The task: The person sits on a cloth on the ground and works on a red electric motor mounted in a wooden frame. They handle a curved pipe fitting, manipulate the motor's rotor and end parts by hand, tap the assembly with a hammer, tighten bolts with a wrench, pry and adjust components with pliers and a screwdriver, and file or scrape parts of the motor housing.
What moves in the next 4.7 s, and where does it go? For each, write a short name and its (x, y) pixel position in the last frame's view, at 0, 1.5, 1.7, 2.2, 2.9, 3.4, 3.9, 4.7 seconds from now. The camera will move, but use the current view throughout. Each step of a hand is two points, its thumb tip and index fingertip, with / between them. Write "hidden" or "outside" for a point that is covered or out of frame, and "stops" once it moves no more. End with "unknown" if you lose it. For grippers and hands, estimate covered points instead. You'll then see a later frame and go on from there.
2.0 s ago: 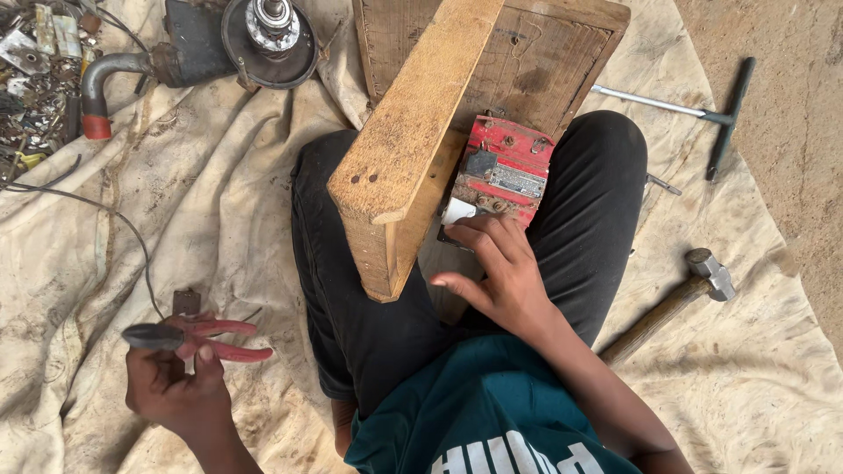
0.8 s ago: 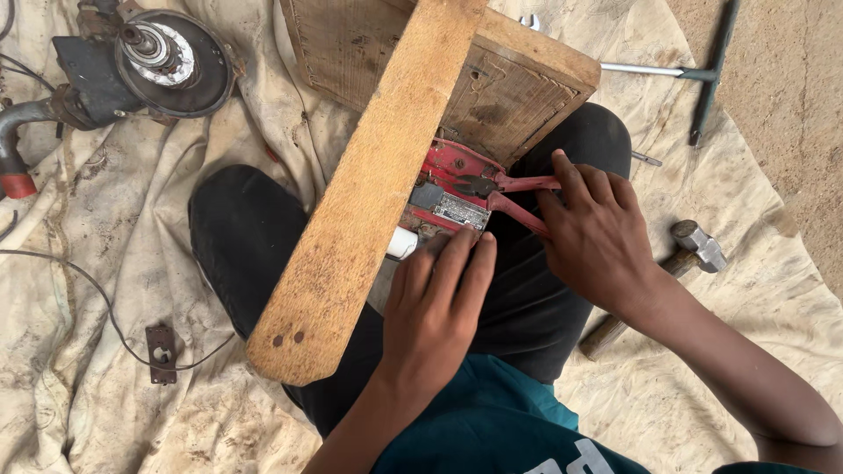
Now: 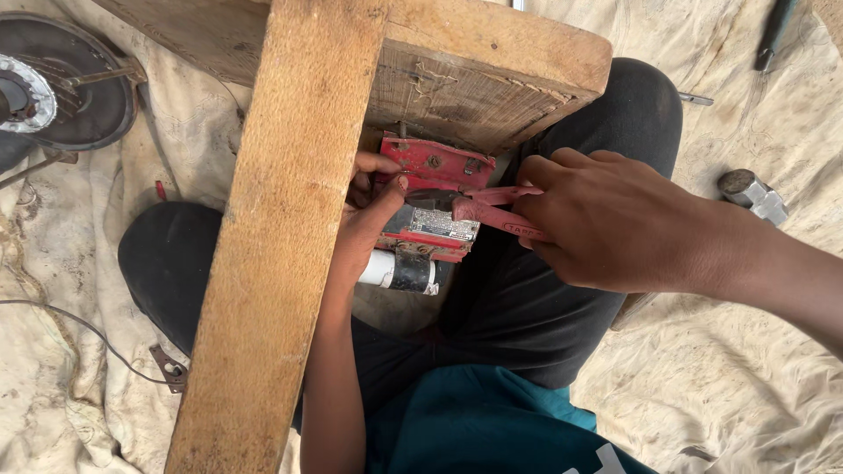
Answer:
red-handled cutting pliers: (477, 207) (484, 225) (485, 226) (477, 212) (465, 191) (536, 228) (686, 261) (544, 315)
red electric motor: (428, 213) (437, 216) (449, 214) (488, 208) (418, 205) (422, 195) (449, 212) (533, 189)
left hand: (407, 187)/(395, 174) (342, 170)/(354, 160) (335, 171)/(351, 162) (301, 198)/(327, 181) (399, 224)/(373, 188) (389, 212)/(370, 182) (397, 230)/(381, 212) (412, 246)/(396, 228)
right hand: (518, 242)/(517, 213) (490, 296)/(513, 246) (469, 282)/(492, 267) (403, 313)/(449, 299) (467, 257)/(479, 229) (574, 312)/(512, 270) (666, 280)/(660, 280) (468, 329)/(474, 286)

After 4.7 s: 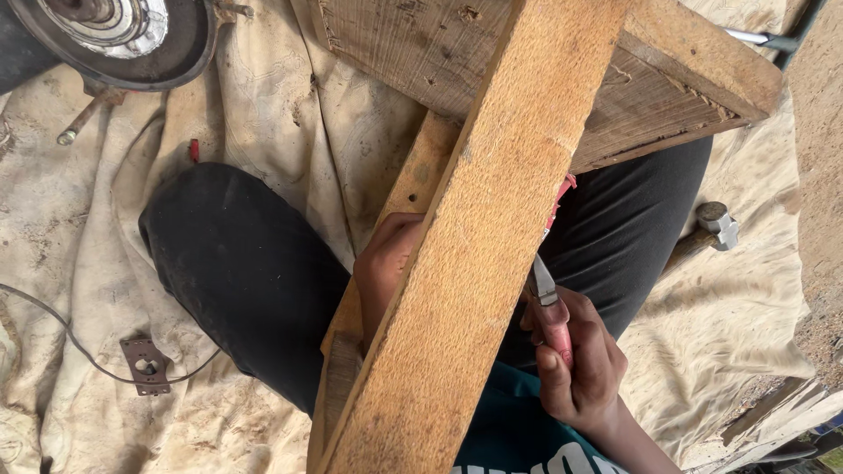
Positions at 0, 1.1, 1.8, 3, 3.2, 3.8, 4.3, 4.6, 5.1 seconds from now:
red-handled cutting pliers: (552, 313) hidden (580, 305) stops
wooden stool frame: (507, 165) (507, 165) (507, 165) (460, 164) (460, 171) (473, 150) (456, 167) stops
red electric motor: (561, 198) (491, 167) (475, 151) (479, 171) (473, 174) (475, 195) (483, 199) stops
small steel T-handle socket wrench: (700, 160) (700, 160) (700, 160) (700, 160) (700, 160) (700, 160) (700, 160) (700, 160) (674, 215)
left hand: (454, 240)/(430, 221) (458, 157)/(428, 127) (447, 122)/(425, 117) (447, 43)/(430, 101) (432, 55)/(418, 107) (434, 87)/(415, 116) (451, 176)/(437, 165) (449, 196)/(439, 159) (459, 183)/(443, 148)
right hand: (538, 323)/(537, 283) (601, 268)/(614, 267) (604, 74)/(604, 77) (644, 59)/(698, 23) (635, 66)/(679, 40) (614, 76)/(665, 51) (732, 171)/(723, 173) (602, 181)/(609, 190) (638, 186)/(638, 195)

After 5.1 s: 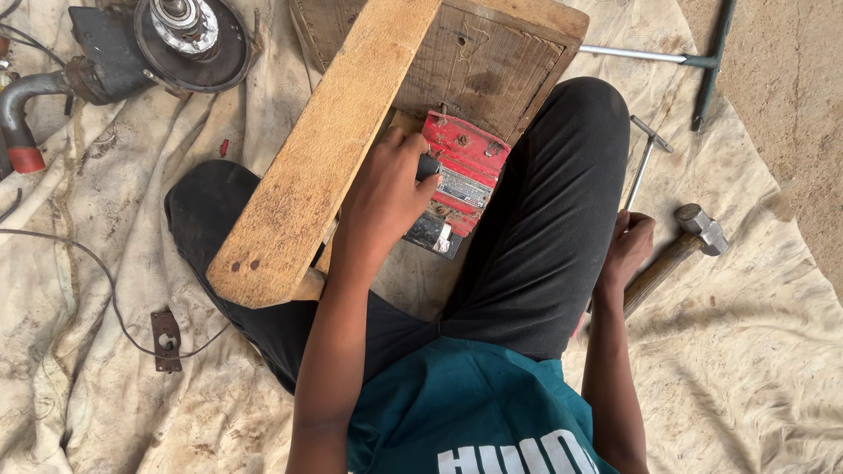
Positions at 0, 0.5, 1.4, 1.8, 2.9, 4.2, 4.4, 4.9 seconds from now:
red electric motor: (457, 184) (459, 180) (452, 181) (455, 183) (451, 181) (455, 178) (458, 180) (434, 203)
small steel T-handle socket wrench: (631, 200) (670, 241) (614, 226) (613, 231) (527, 255) (590, 316) stops
wooden-handled hammer: (665, 263) (665, 263) (665, 263) (665, 263) (665, 263) (665, 263) (659, 275) (681, 304)
left hand: (435, 180)/(420, 150) (431, 177)/(423, 142) (406, 174)/(415, 148) (421, 176)/(425, 144) (374, 106)/(395, 88) (412, 167)/(419, 136) (408, 179)/(428, 151) (307, 198)/(274, 168)
right hand: (626, 210)/(629, 219) (676, 223)/(656, 225) (593, 236)/(613, 231) (602, 229)/(612, 233) (541, 255)/(533, 227) (637, 290)/(655, 295) (620, 275)/(641, 292) (668, 288)/(664, 299)

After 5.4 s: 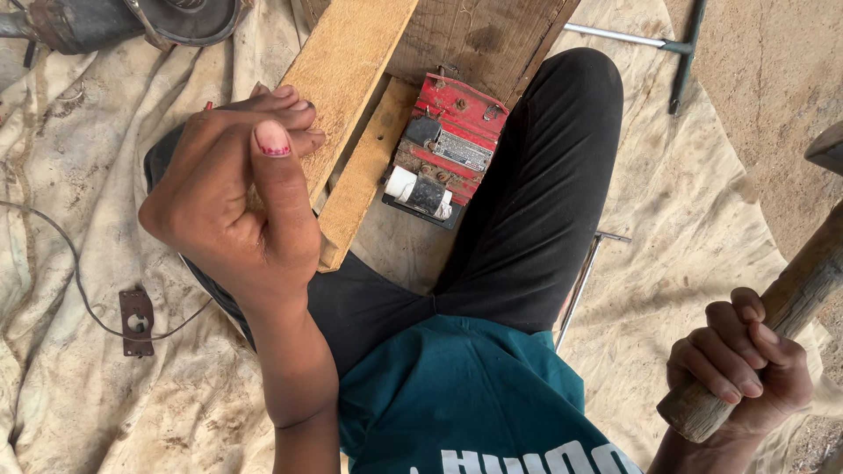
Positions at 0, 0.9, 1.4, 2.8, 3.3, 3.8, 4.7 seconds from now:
wooden-handled hammer: (790, 296) (693, 247) (675, 275) (645, 252) stops
left hand: (271, 127)/(309, 133) (458, 279)/(441, 241) (397, 139)/(414, 112) (408, 144)/(435, 114) (412, 138)/(429, 115) (401, 139)/(426, 115) (409, 133)/(428, 116)
right hand: (754, 330)/(746, 331) (677, 318)/(660, 300) (666, 290)/(664, 291) (648, 236)/(639, 229) stops

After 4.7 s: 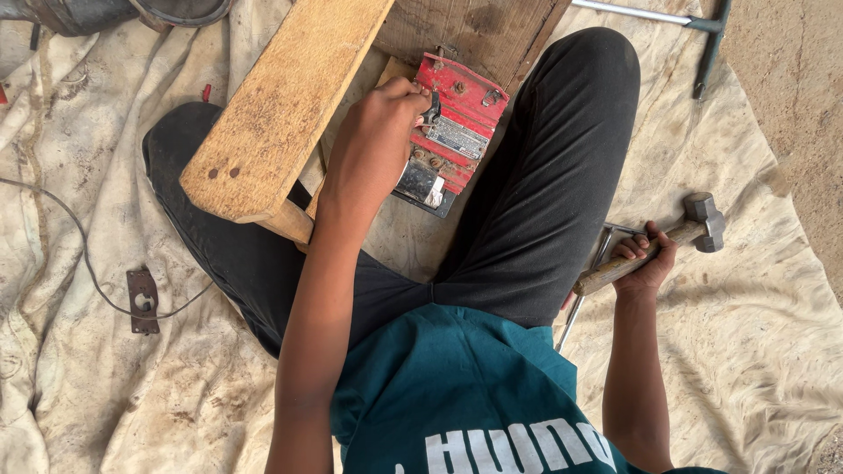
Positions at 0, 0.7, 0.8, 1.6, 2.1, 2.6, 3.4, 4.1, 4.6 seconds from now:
wooden stool frame: (366, 50) (366, 50) (366, 50) (366, 50) (366, 50) (366, 50) (366, 50) (366, 50) (368, 25)
red electric motor: (452, 133) (438, 143) (441, 142) (444, 145) (435, 139) (438, 139) (450, 132) (447, 134) (439, 136)
wooden-handled hammer: (657, 248) (655, 228) stops
left hand: (408, 116)/(428, 98) (414, 123)/(412, 90) (415, 124)/(408, 103) (420, 130)/(416, 106) (398, 94)/(393, 87) (420, 97)/(420, 96) (416, 100)/(412, 96) (415, 94)/(404, 94) (411, 87)/(402, 96)
right hand: (664, 230)/(655, 223) (440, 139)/(430, 88) (426, 130)/(423, 81) (433, 135)/(435, 94) (423, 132)/(429, 96) (433, 130)/(438, 94) (555, 159)/(563, 137) (675, 147)/(697, 144) (462, 94)/(462, 86)

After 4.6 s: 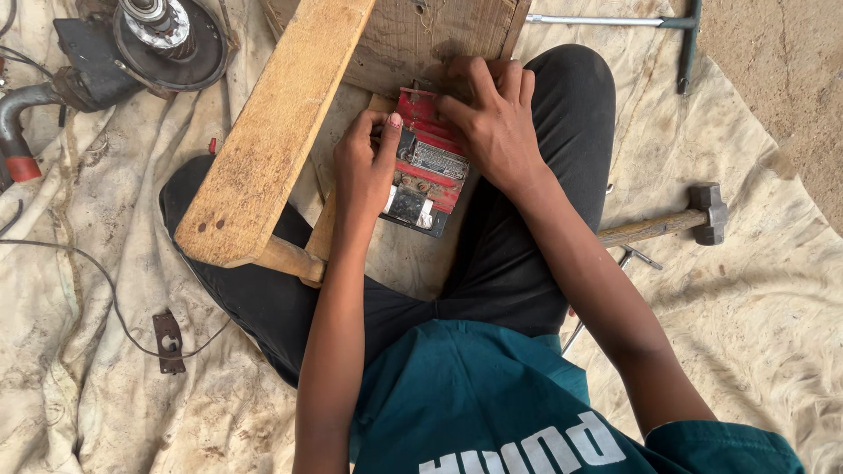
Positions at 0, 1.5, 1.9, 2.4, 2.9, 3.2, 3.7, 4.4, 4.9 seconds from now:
wooden stool frame: (345, 72) (336, 81) (327, 46) (316, 62) (315, 64) (324, 62) (359, 64) (399, 74) (364, 57)
red electric motor: (428, 161) (399, 157) (399, 157) (399, 157) (408, 157) (409, 156) (407, 146) (426, 158) (423, 108)
left hand: (398, 118)/(392, 126) (314, 196)/(203, 248) (223, 96)/(182, 88) (210, 141)/(186, 138) (243, 167)/(150, 222) (218, 149)/(186, 153) (280, 167)/(228, 153) (283, 205)/(275, 178) (288, 283)/(250, 220)
right hand: (448, 118)/(446, 111) outside/(496, 5) outside (514, 41)/(545, 25) (430, 169)/(420, 170) (436, 158)/(424, 161) (481, 115)/(454, 124) (468, 140)/(447, 143) (449, 111)/(435, 118)

